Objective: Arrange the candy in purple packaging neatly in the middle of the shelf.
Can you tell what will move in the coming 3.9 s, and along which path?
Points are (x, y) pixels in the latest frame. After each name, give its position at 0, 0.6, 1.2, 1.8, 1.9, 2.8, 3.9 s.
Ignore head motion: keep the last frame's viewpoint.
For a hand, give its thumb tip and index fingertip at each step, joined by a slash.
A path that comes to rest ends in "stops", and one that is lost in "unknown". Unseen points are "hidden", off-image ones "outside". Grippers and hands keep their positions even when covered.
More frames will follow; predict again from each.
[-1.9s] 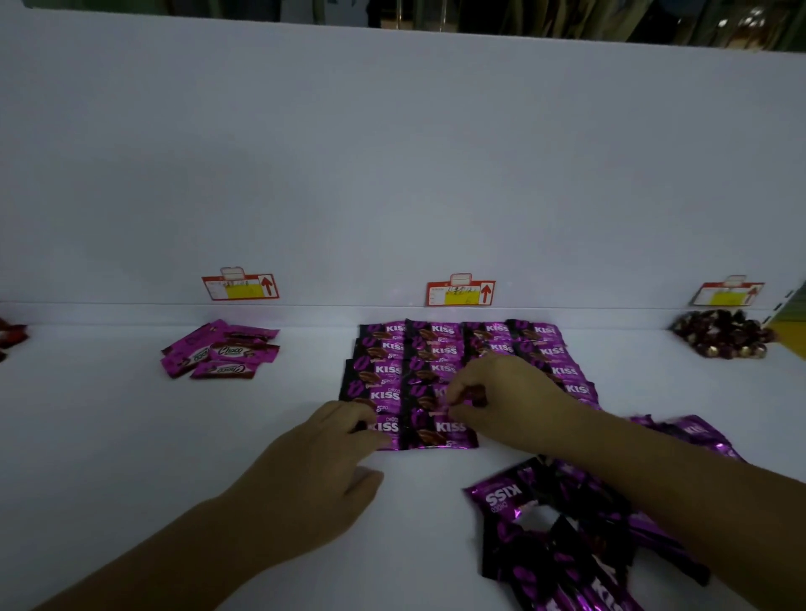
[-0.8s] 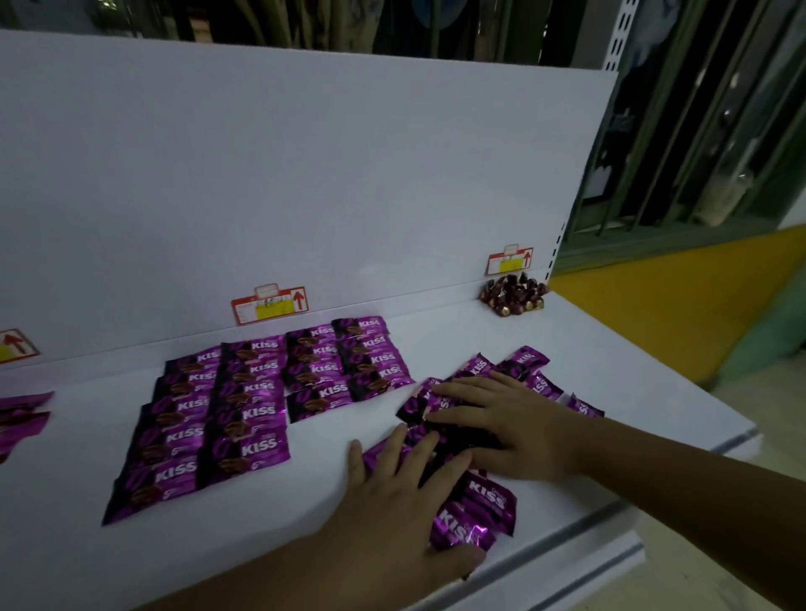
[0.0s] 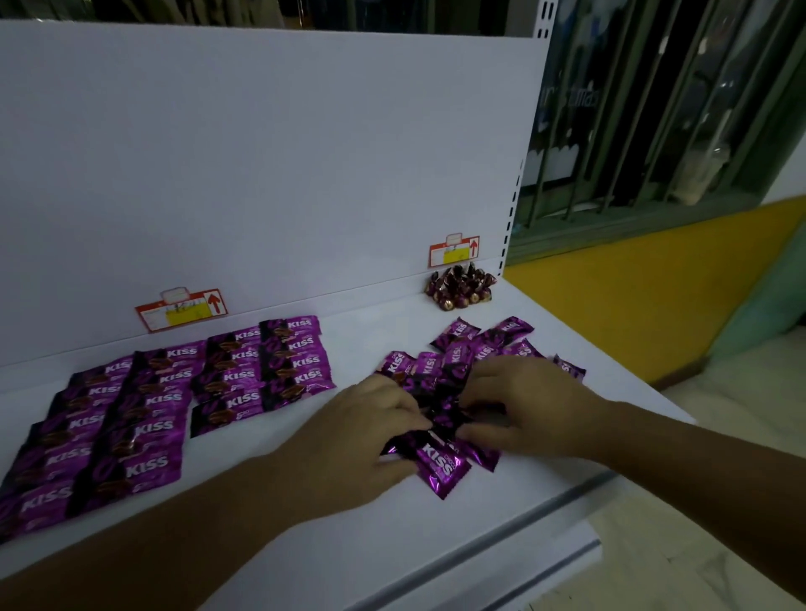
purple KISS candy packet: hidden (394, 407) (193, 432) (195, 413) (198, 414) (248, 442) (220, 442)
purple KISS candy packet: hidden (482, 388) (316, 389) (307, 367) (313, 368) (331, 392) (304, 416)
purple KISS candy packet: (432, 460) (403, 440) stops
purple KISS candy packet: (476, 447) (453, 446) stops
left hand: (428, 458)/(440, 417) (386, 400)/(396, 407) (213, 456)/(222, 388) (184, 413)/(183, 393) (183, 418)/(187, 389) (256, 418)/(273, 390) (275, 460)/(271, 414)
right hand: (455, 428)/(459, 409) (475, 404)/(463, 383) (323, 386)/(308, 378) (297, 392)/(300, 360) (307, 395)/(306, 362) (322, 417)/(328, 387) (298, 439)/(299, 410)

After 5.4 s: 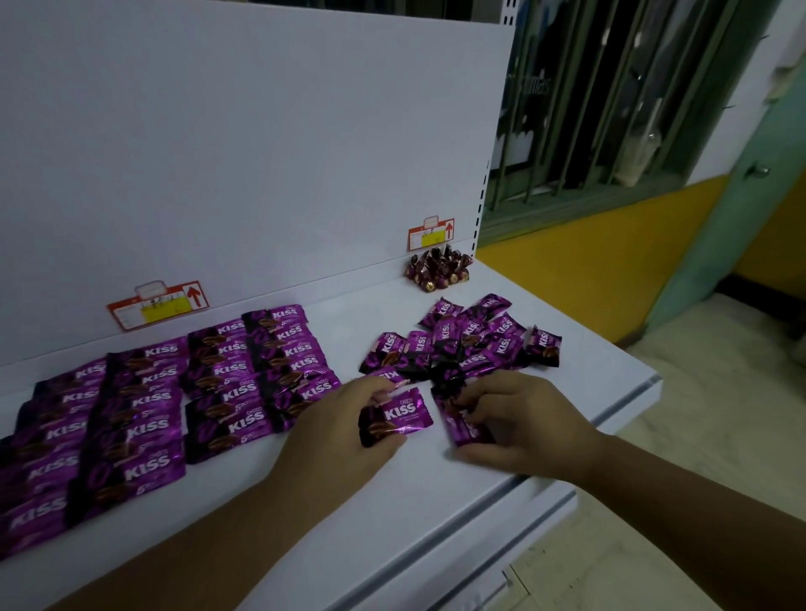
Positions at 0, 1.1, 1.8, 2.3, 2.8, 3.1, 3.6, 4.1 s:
purple KISS candy packet: (397, 416) (141, 496) outside outside outside hidden hidden hidden
purple KISS candy packet: (461, 417) (298, 441) (140, 509) (120, 518) (110, 532) (117, 527) (128, 520) (128, 520)
left hand: (407, 431)/(400, 382) (164, 511)/(172, 473) outside/(32, 552) outside/(29, 551) outside/(12, 530) (209, 458)/(231, 446) (413, 368)/(422, 335) (429, 375)/(420, 353)
right hand: (449, 453)/(469, 435) (299, 468)/(291, 451) (123, 541)/(130, 534) (91, 549)/(93, 538) (120, 534)/(115, 512) (310, 441)/(305, 431) (486, 361)/(483, 345) (477, 385)/(476, 378)

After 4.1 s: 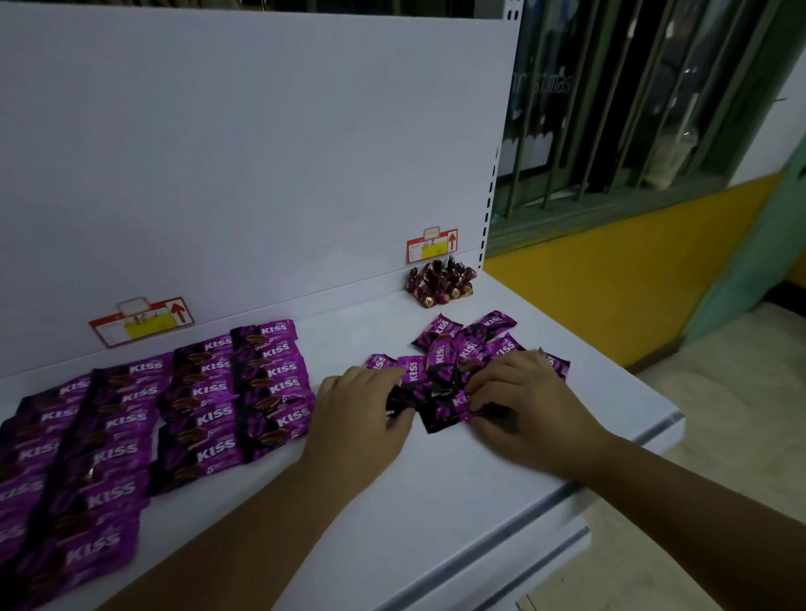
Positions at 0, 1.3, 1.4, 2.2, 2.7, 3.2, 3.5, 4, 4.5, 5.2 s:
purple KISS candy packet: (393, 384) (317, 357) (292, 367) (144, 445) (207, 505) (177, 512) (176, 514) hidden hidden (176, 517)
purple KISS candy packet: (453, 408) (412, 360) (385, 364) (303, 407) (307, 415) (284, 461) (281, 463) stops
purple KISS candy packet: hidden hidden hidden hidden hidden (349, 383) (349, 383) (349, 383) (375, 380) (290, 382)
purple KISS candy packet: hidden (379, 411) (379, 411) (379, 411) (379, 411) (379, 411) (379, 411) (379, 411) (404, 424) (398, 382)
left hand: (415, 403)/(408, 378) (300, 367)/(300, 351) (278, 370)/(279, 357) (144, 470)/(140, 410) (215, 517)/(214, 455) (224, 567)/(241, 494) (214, 569)/(236, 492) (300, 419)/(307, 383) (383, 387)/(365, 352) (291, 383)/(299, 368)
right hand: (468, 417)/(467, 408) (422, 346)/(412, 356) (400, 364)/(385, 362) (266, 413)/(280, 398) (280, 449)/(268, 425) (264, 495)/(268, 459) (264, 497)/(265, 462) (385, 419)/(383, 397) (397, 435)/(423, 425) (361, 382)/(376, 369)

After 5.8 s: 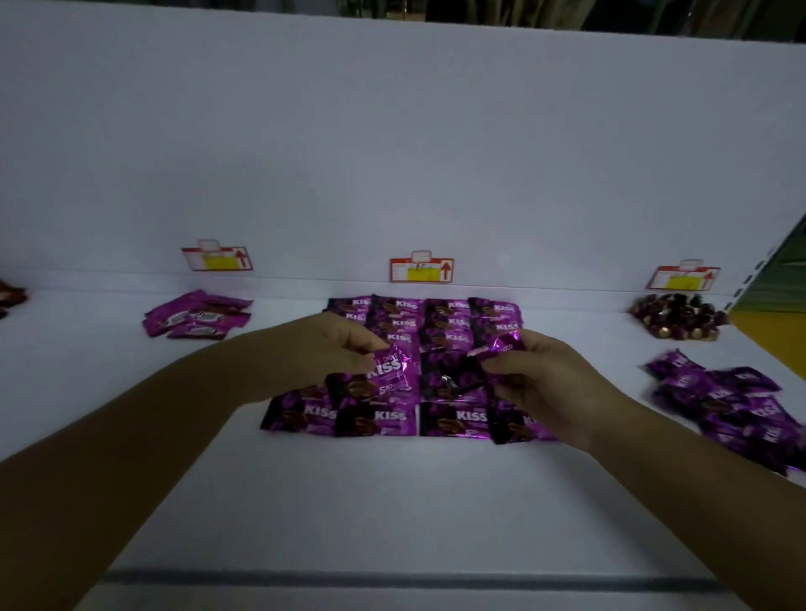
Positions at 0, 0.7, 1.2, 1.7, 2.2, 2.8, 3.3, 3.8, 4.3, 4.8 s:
purple KISS candy packet: (382, 372) (285, 436) (283, 476) (285, 467) (284, 461) (279, 456) hidden hidden hidden hidden
purple KISS candy packet: (494, 359) (400, 410) (376, 478) (353, 465) (351, 463) (347, 458) (369, 458) stops
purple KISS candy packet: hidden hidden hidden hidden hidden hidden hidden hidden (686, 380) (711, 371)
left hand: (379, 360)/(398, 345) (298, 417)/(314, 410) (291, 501)/(305, 476) (295, 476)/(316, 446) (291, 476)/(313, 451) (300, 460)/(316, 431) (545, 396)/(564, 372) (699, 423)/(704, 372) (691, 407)/(688, 379) (700, 395)/(718, 366)
right hand: (478, 368)/(471, 351) (389, 440)/(381, 396) (379, 498)/(389, 490) (358, 480)/(367, 467) (357, 477)/(356, 462) (353, 475)/(351, 444) (574, 455)/(559, 431) (788, 461)/(790, 426) (792, 443)/outside outside

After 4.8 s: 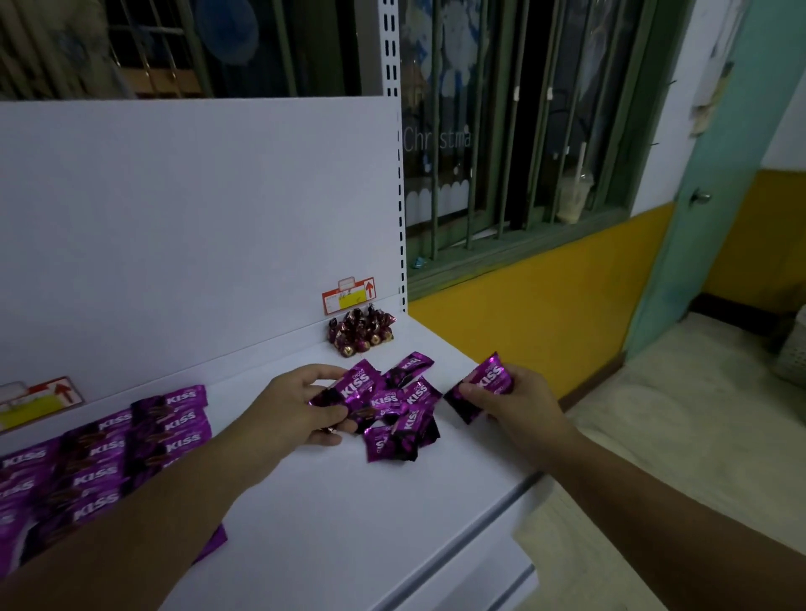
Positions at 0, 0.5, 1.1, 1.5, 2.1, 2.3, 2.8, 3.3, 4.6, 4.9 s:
purple KISS candy packet: (349, 388) (304, 418) (190, 499) outside outside outside outside outside hidden outside
purple KISS candy packet: (479, 387) (382, 379) (281, 447) (130, 552) outside outside outside outside hidden (168, 606)
left hand: (347, 415)/(353, 380) (292, 434)/(305, 409) (179, 535)/(167, 517) outside outside outside outside outside (379, 410)/(376, 392) (379, 410)/(368, 373)
right hand: (457, 386)/(464, 384) (390, 391)/(392, 377) (299, 430)/(303, 429) (184, 561)/(162, 526) outside/(148, 593) outside/(160, 591) outside/(156, 599) outside/(149, 607) (430, 394)/(426, 376) (418, 369)/(407, 343)

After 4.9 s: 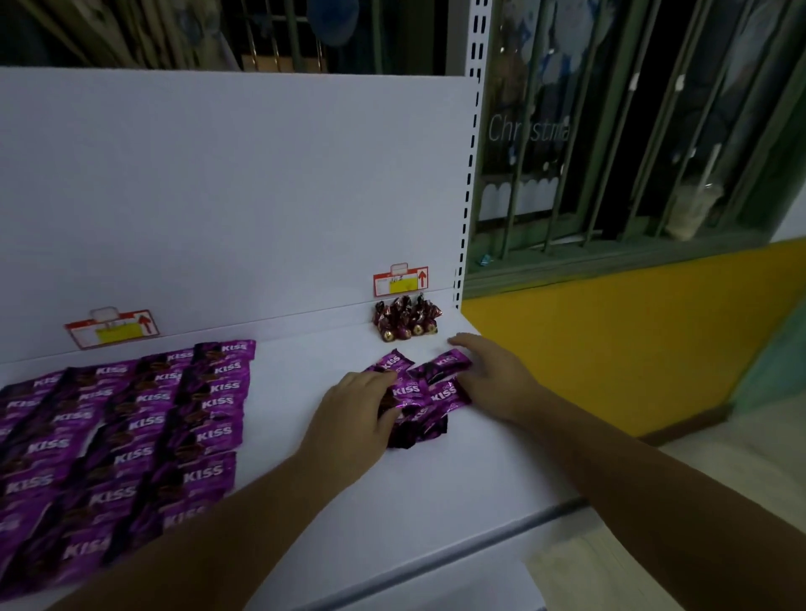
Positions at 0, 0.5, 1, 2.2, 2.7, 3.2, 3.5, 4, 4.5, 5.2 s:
purple KISS candy packet: (401, 392) (387, 387) (372, 372) outside outside outside outside outside hidden hidden
purple KISS candy packet: (442, 365) (444, 366) (471, 350) (24, 509) outside outside outside outside hidden hidden
left hand: (400, 400)/(398, 361) (391, 397)/(377, 350) (376, 388)/(372, 354) outside outside outside outside outside (281, 431)/(308, 388) (379, 392)/(355, 351)
right hand: (452, 368)/(447, 340) (450, 377)/(445, 348) (468, 363)/(462, 346) outside outside outside outside outside (306, 474)/(318, 424) (442, 385)/(450, 386)

